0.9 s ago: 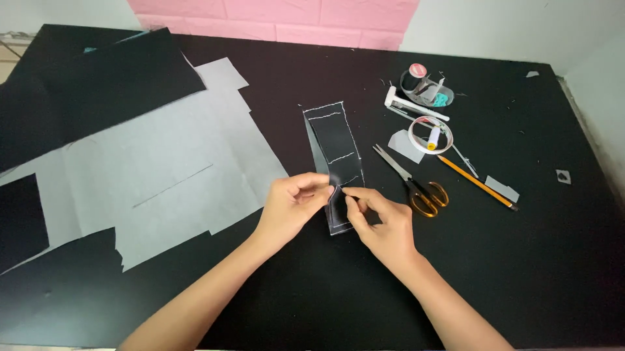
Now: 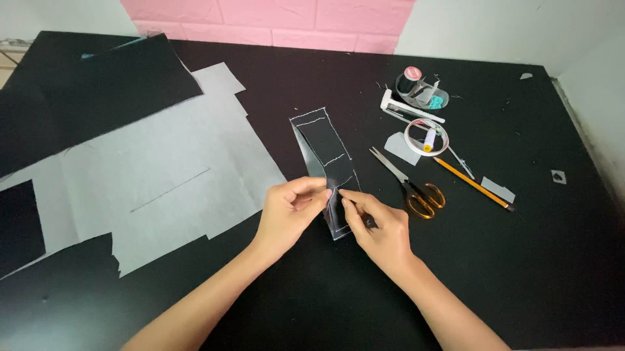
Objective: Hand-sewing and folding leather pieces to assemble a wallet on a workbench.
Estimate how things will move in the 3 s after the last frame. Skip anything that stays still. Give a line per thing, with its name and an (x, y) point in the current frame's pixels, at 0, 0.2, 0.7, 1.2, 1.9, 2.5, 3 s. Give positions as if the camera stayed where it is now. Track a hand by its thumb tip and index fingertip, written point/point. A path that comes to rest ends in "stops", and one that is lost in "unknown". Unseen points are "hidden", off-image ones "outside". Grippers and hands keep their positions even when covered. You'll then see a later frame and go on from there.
black stitched leather wallet piece: (327, 168) (327, 168) (356, 175) (360, 189) (371, 184) (343, 161) (295, 153)
sewing needle with white thread: (338, 190) (339, 191) hidden hidden hidden (337, 194) (292, 230)
left hand: (328, 197)/(332, 183) (328, 197)/(333, 185) (334, 206)/(342, 196) (339, 216)/(347, 207) (335, 208)/(347, 200) (322, 196)/(333, 187) (288, 168)/(294, 166)
right hand: (347, 202)/(342, 195) (347, 202)/(342, 195) (349, 204)/(342, 204) (358, 204)/(353, 213) (351, 211)/(345, 223) (346, 204)/(335, 207) (331, 240)/(321, 230)

